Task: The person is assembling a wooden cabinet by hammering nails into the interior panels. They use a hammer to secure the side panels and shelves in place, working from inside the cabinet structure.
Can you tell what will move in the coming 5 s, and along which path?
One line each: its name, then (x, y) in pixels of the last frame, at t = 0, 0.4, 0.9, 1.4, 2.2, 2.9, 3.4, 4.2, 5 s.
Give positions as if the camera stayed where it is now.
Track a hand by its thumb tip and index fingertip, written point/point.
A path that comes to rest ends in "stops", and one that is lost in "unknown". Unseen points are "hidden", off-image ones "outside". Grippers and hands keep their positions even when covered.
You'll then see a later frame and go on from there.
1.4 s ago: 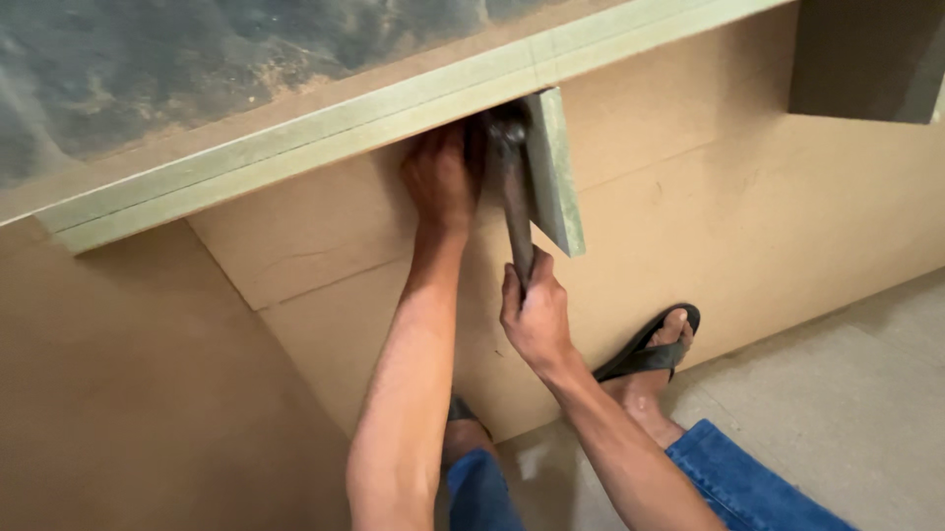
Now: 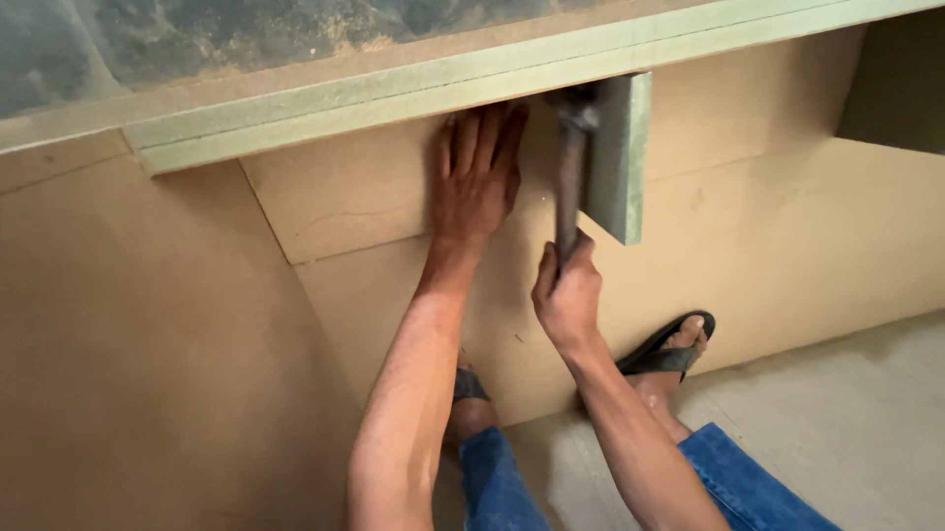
ball-peen hammer with wooden handle: (570, 177) (575, 185) (564, 170) (572, 172) (567, 180) (564, 173) (593, 195) (532, 247) (565, 170)
right hand: (549, 247)/(564, 248) (551, 252)/(567, 246) (547, 246)/(563, 242) (553, 246)/(568, 235) (553, 253)/(569, 237) (551, 252)/(568, 250) (565, 245)/(580, 236) (526, 308)/(531, 295) (547, 235)/(557, 242)

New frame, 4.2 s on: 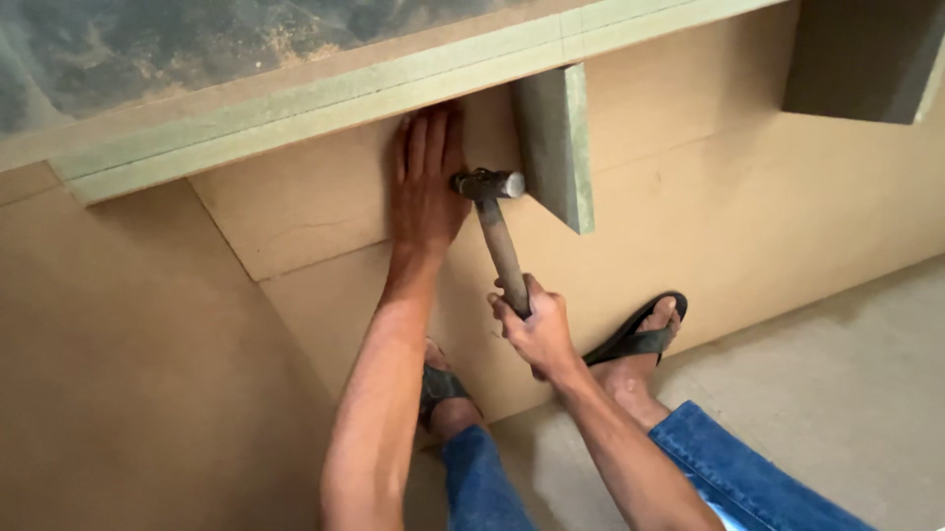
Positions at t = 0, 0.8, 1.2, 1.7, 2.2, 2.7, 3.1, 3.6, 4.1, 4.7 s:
ball-peen hammer with wooden handle: (498, 239) (524, 160) (528, 164) (544, 180) (533, 202) (511, 158) (511, 154) (549, 257) (575, 267) (533, 224)
left hand: (463, 161)/(456, 105) (461, 167)/(459, 110) (459, 166)/(456, 110) (463, 170)/(462, 115) (485, 136)/(489, 81) (464, 160)/(457, 108) (462, 156)/(458, 104) (488, 125)/(495, 76) (483, 206)/(498, 167) (484, 224)/(492, 186)
right hand: (496, 300)/(501, 287) (510, 226)/(522, 232) (511, 220)/(520, 220) (514, 245)/(521, 245) (515, 272)/(550, 230) (499, 226)/(528, 179) (502, 225)/(526, 175) (530, 321)/(558, 289) (554, 321)/(561, 309) (525, 287)/(533, 274)

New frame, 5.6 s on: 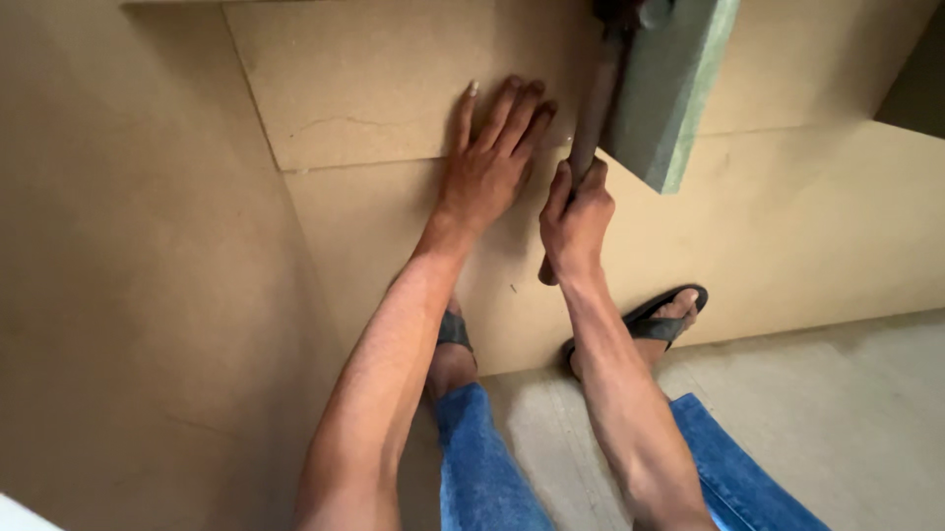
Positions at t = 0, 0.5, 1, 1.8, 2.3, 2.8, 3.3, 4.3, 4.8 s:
ball-peen hammer with wooden handle: (595, 103) (611, 179) (610, 232) (575, 213) (525, 156) (521, 153) (543, 150) (511, 119) (506, 112)
small metal nail: (514, 288) (514, 288) (514, 288) (466, 172) (417, 52) (405, 26) (409, 16) hidden hidden
left hand: (526, 155)/(550, 105) (548, 100)/(569, 39) unknown
right hand: (567, 170)/(574, 173) (568, 240)/(570, 239) (577, 285)/(577, 284) (561, 269)/(567, 266) (527, 222)/(531, 219) (523, 216)/(528, 214) (539, 212)/(560, 196) (522, 194)/(546, 165) (517, 187)/(538, 160)

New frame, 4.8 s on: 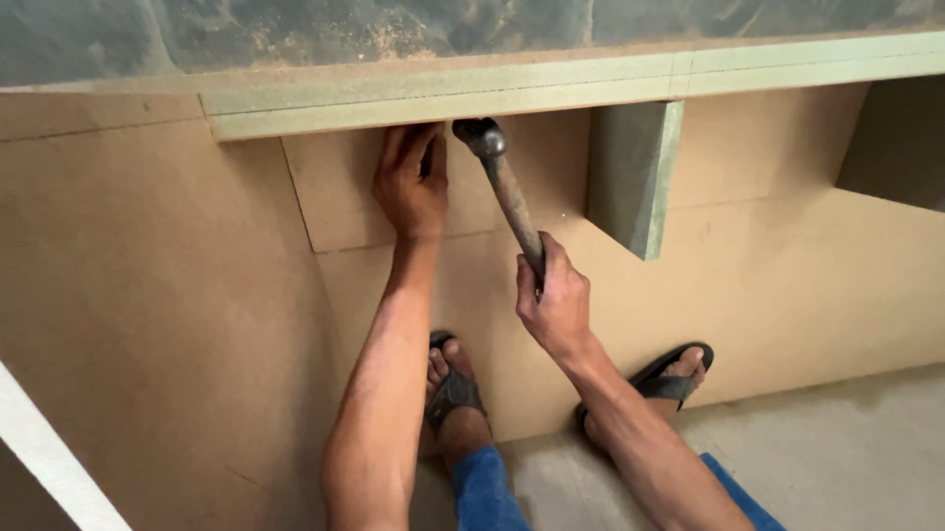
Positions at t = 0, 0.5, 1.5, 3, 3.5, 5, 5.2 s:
ball-peen hammer with wooden handle: (508, 195) (508, 208) (465, 201) (453, 201) (469, 214) (446, 204) (466, 231)
left hand: (439, 137)/(435, 119) (431, 165)/(429, 138) (428, 204)/(419, 157) (427, 209)/(419, 162) (426, 207)/(418, 160) (420, 207)/(410, 160) (421, 211)/(411, 164)
right hand: (521, 256)/(538, 232) (522, 267)/(544, 240) (502, 263)/(518, 241) (507, 267)/(522, 247) (518, 267)/(536, 249) (518, 255)/(533, 228) (527, 274)/(541, 252)

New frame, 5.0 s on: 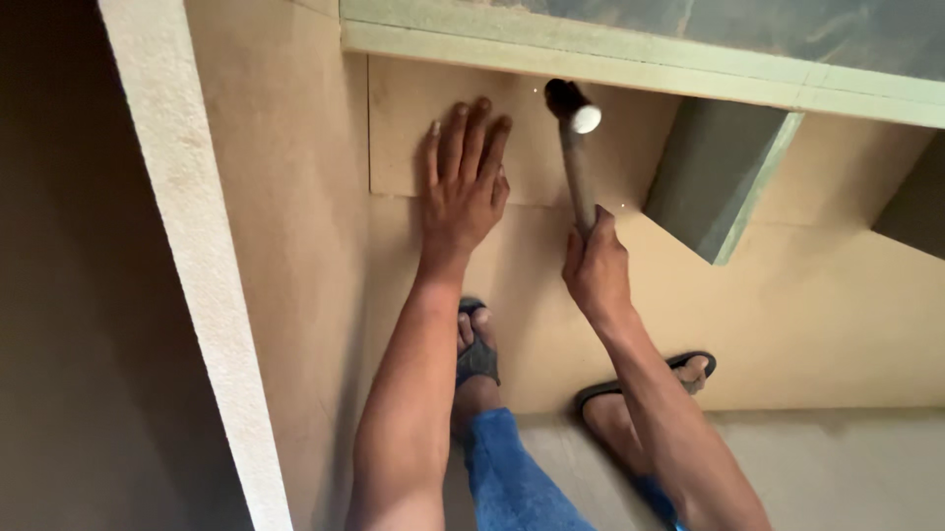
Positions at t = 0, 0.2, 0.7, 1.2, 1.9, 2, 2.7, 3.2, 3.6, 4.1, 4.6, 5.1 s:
ball-peen hammer with wooden handle: (576, 162) (597, 194) (582, 188) (596, 194) (632, 253) (669, 250) (864, 375) stops
small metal nail: hidden hidden hidden hidden hidden hidden hidden hidden hidden hidden (590, 298) (528, 233)
left hand: (493, 163)/(501, 112) (493, 168)/(500, 117) (496, 168)/(503, 117) (491, 164)/(498, 113) (533, 144)/(530, 90) (530, 138)/(528, 86) (728, 346)/(715, 320) (704, 345)/(736, 292) (717, 359)/(727, 317) (737, 355)/(738, 343) (591, 305)/(589, 294) (476, 200)/(468, 189)
right hand: (575, 232)/(598, 208) (583, 253)/(603, 234) (578, 246)/(597, 223) (580, 244)/(596, 227) (569, 291)/(574, 301) (574, 287)/(581, 295) (866, 281)/(858, 285) (942, 294)/(939, 295) (937, 301)/(930, 306) (810, 433)/(808, 421) (598, 292)/(610, 263) (623, 286)/(627, 272)

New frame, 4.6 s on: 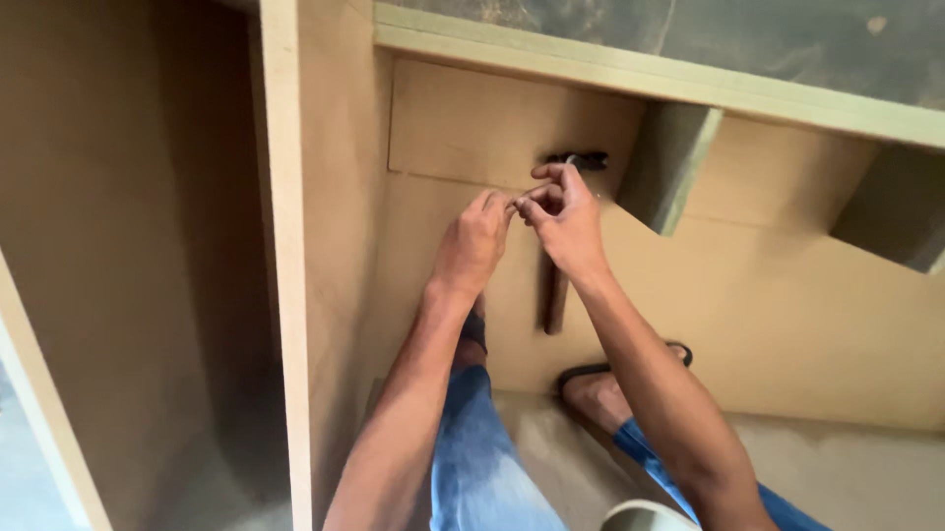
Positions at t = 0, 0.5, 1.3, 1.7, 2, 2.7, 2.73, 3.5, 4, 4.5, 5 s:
ball-peen hammer with wooden handle: (561, 258) (561, 258) (557, 224) (521, 202) (523, 175) (466, 123) (457, 122) (422, 107) (470, 129) (428, 105) (460, 138)
small metal nail: (515, 204) (466, 148) (398, 70) (395, 70) hidden hidden hidden hidden hidden hidden hidden
left hand: (514, 207)/(513, 198) (428, 127)/(422, 117) (404, 81)/(396, 69) (405, 83)/(396, 70) (410, 81)/(398, 73) (404, 85)/(395, 73) (404, 85)/(395, 73) (408, 87)/(394, 77) (410, 83)/(396, 74) (411, 84)/(396, 77) (436, 172)/(418, 137)
right hand: (523, 200)/(536, 174) (562, 217)/(569, 207) (554, 253)/(569, 223) (523, 237)/(533, 222) (533, 217)/(544, 191) (511, 186)/(498, 134) (507, 181)/(489, 131) (480, 172)/(452, 116) (511, 187)/(498, 138) (486, 166)/(460, 116) (499, 193)/(483, 145)

